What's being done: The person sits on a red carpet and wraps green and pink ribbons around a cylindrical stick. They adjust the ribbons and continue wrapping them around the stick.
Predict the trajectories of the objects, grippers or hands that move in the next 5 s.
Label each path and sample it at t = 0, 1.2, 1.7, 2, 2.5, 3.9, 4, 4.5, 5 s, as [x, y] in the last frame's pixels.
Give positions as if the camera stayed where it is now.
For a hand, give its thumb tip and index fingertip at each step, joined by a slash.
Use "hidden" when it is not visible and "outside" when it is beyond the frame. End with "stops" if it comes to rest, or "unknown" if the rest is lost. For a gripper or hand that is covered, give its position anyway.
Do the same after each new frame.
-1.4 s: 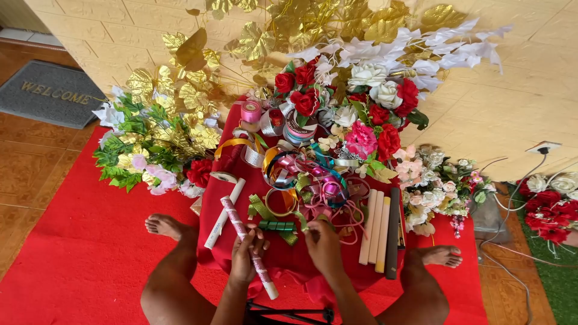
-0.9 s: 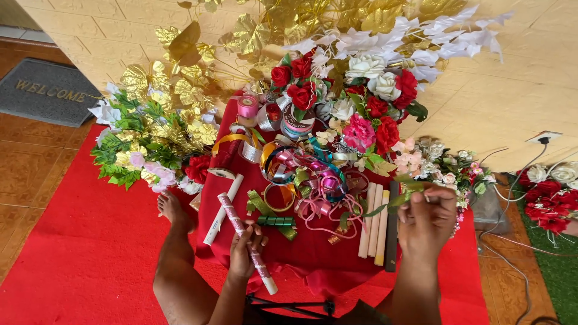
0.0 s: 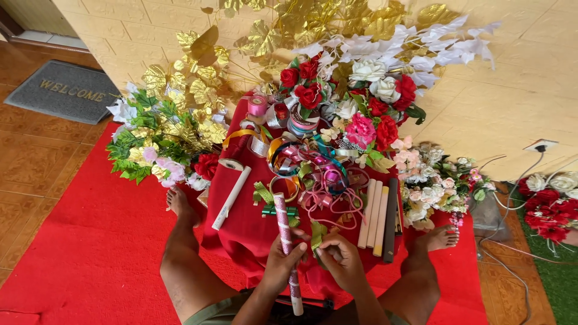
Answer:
stick wrapped in pink ribbon: [288, 253] [299, 262] [298, 266] [303, 270] [301, 261] [285, 269] [288, 269] [291, 270] [314, 278]
green glitter ribbon: [318, 237] [319, 253] [339, 258] [340, 258] [340, 247] [347, 270] [343, 275] [344, 255] [340, 254]
left hand: [305, 244]/[304, 236] [321, 266]/[320, 257] [307, 255]/[315, 256] [307, 258]/[315, 261] [307, 262]/[308, 265] [283, 262]/[297, 267] [286, 262]/[301, 266] [311, 271]/[306, 257] [332, 293]/[327, 275]
right hand: [319, 251]/[320, 250] [321, 261]/[324, 260] [343, 250]/[351, 254] [339, 253]/[339, 248] [339, 255]/[337, 248] [357, 260]/[359, 258] [355, 278]/[365, 283] [350, 256]/[354, 255] [354, 250]/[359, 249]

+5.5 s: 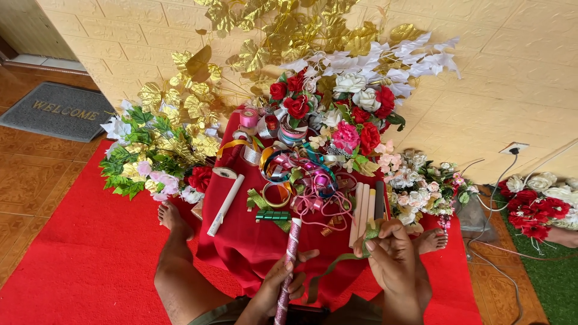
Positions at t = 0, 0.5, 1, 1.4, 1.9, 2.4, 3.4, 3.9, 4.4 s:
stick wrapped in pink ribbon: [287, 274] [292, 278] [297, 276] [300, 276] [300, 275] [303, 276] [302, 255] [302, 250] [304, 249]
green glitter ribbon: [352, 254] [331, 245] [325, 245] [318, 249] [316, 247] [320, 247] [314, 240] stops
left hand: [293, 263]/[305, 261] [291, 268]/[308, 267] [294, 266]/[305, 255] [299, 268]/[305, 255] [298, 269]/[304, 256] [303, 271]/[309, 258] [309, 257]/[303, 233] [305, 257]/[309, 237] [307, 255]/[309, 232]
right hand: [370, 244]/[381, 239] [338, 242]/[333, 243] [327, 243]/[328, 233] [319, 241]/[320, 239] [318, 239]/[312, 230] [323, 241]/[319, 235] [317, 240]/[315, 232] stops

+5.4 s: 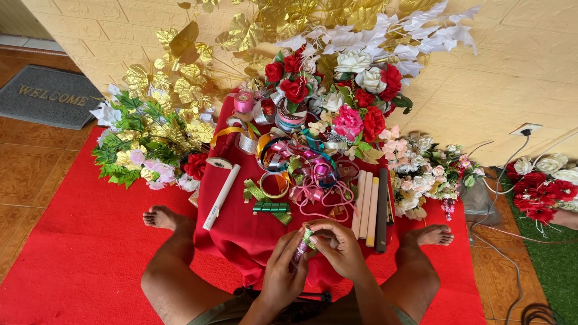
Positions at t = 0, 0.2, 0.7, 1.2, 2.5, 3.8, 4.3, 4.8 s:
stick wrapped in pink ribbon: [297, 257] [297, 257] [297, 256] [274, 276] [295, 244] [289, 188] [288, 191] [277, 185]
green glitter ribbon: [309, 239] [309, 238] [308, 237] [308, 238] [307, 233] [318, 169] [306, 171] [287, 167]
left hand: [305, 253]/[303, 227] [306, 253]/[303, 226] [309, 250]/[303, 223] [303, 255]/[291, 230] [303, 247]/[299, 222] [298, 158]/[295, 161] [293, 162]/[294, 165] [260, 145]/[266, 148]
right hand: [313, 239]/[309, 230] [314, 239]/[310, 230] [312, 239]/[308, 229] [308, 241]/[305, 224] [313, 241]/[311, 236] [331, 176]/[328, 180] [319, 177]/[326, 162] [297, 213]/[280, 220]

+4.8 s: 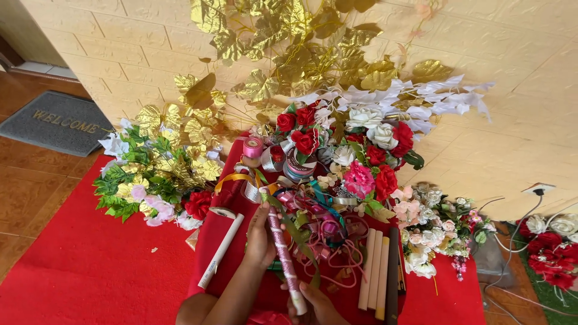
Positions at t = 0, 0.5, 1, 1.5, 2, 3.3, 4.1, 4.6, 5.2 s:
stick wrapped in pink ribbon: [282, 249] [317, 230] [316, 235] [315, 235] [313, 233] [316, 244] [322, 262] [323, 263] [326, 265]
green glitter ribbon: [294, 230] [284, 241] [288, 243] [287, 245] [285, 235] [286, 233] [318, 228] [316, 235] [317, 235]
left hand: [267, 205]/[273, 207] [280, 211]/[283, 201] [284, 218]/[286, 209] [280, 219]/[281, 211] [280, 219]/[280, 207] [282, 222]/[281, 209] [320, 239]/[328, 221] [318, 240]/[322, 220] [317, 238]/[321, 220]
right hand: [301, 282]/[282, 287] [354, 254]/[344, 250] [353, 259]/[345, 252] [362, 249]/[347, 260] [360, 254]/[351, 245] [353, 268]/[349, 253] [326, 241]/[324, 232] [327, 246]/[332, 255] [327, 246]/[332, 253]

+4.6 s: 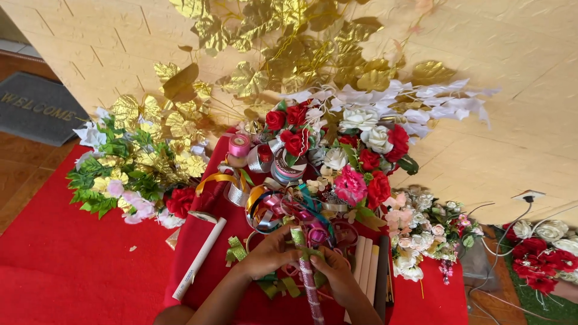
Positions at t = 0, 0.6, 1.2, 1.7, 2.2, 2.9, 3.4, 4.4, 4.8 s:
stick wrapped in pink ribbon: [307, 276] [311, 278] [328, 256] [327, 254] [318, 250] [323, 247] [329, 256] stops
green glitter ribbon: [302, 246] [302, 245] [336, 229] [348, 227] [340, 225] [345, 229] [345, 230] [344, 228] [341, 232]
left hand: [302, 253]/[308, 230] [301, 251]/[307, 231] [332, 277]/[320, 255] [323, 266]/[325, 257] [321, 260]/[320, 254] [321, 261]/[324, 256] [322, 271]/[335, 270] [331, 271]/[331, 264] [326, 268]/[330, 265]
right hand: [313, 256]/[318, 266] [313, 256]/[318, 264] [340, 238]/[339, 245] [345, 235]/[345, 242] [350, 237]/[345, 248] [352, 240]/[347, 248] [348, 242]/[346, 246] [347, 242]/[351, 253] [346, 244]/[352, 256]

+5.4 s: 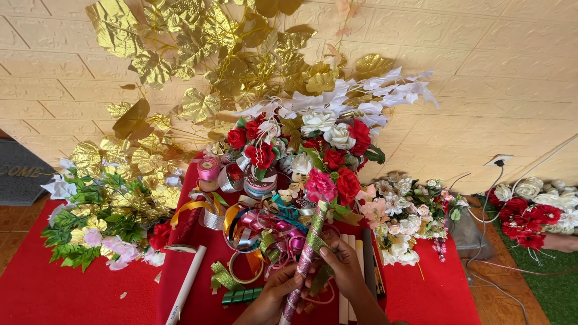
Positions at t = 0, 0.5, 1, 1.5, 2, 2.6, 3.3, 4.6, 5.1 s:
stick wrapped in pink ribbon: [303, 264] [306, 264] [308, 268] [311, 258] [300, 249] [308, 262] [313, 265] [287, 278] [286, 279]
green glitter ribbon: [315, 237] [316, 236] [317, 236] [322, 232] [313, 233] [319, 233] [319, 237] [282, 255] [281, 255]
left hand: [303, 275]/[314, 270] [303, 279]/[316, 274] [300, 284]/[324, 284] [309, 279]/[312, 271] [301, 269]/[304, 262] [302, 281]/[316, 279] [307, 278]/[323, 281] [277, 254]/[286, 253] [273, 249]/[280, 244]
right hand: [323, 249]/[327, 257] [322, 251]/[325, 257] [319, 257]/[325, 260] [323, 247]/[330, 256] [325, 246]/[327, 255] [323, 250]/[325, 258] [324, 251]/[333, 258] [303, 267]/[306, 272] [300, 267]/[303, 271]

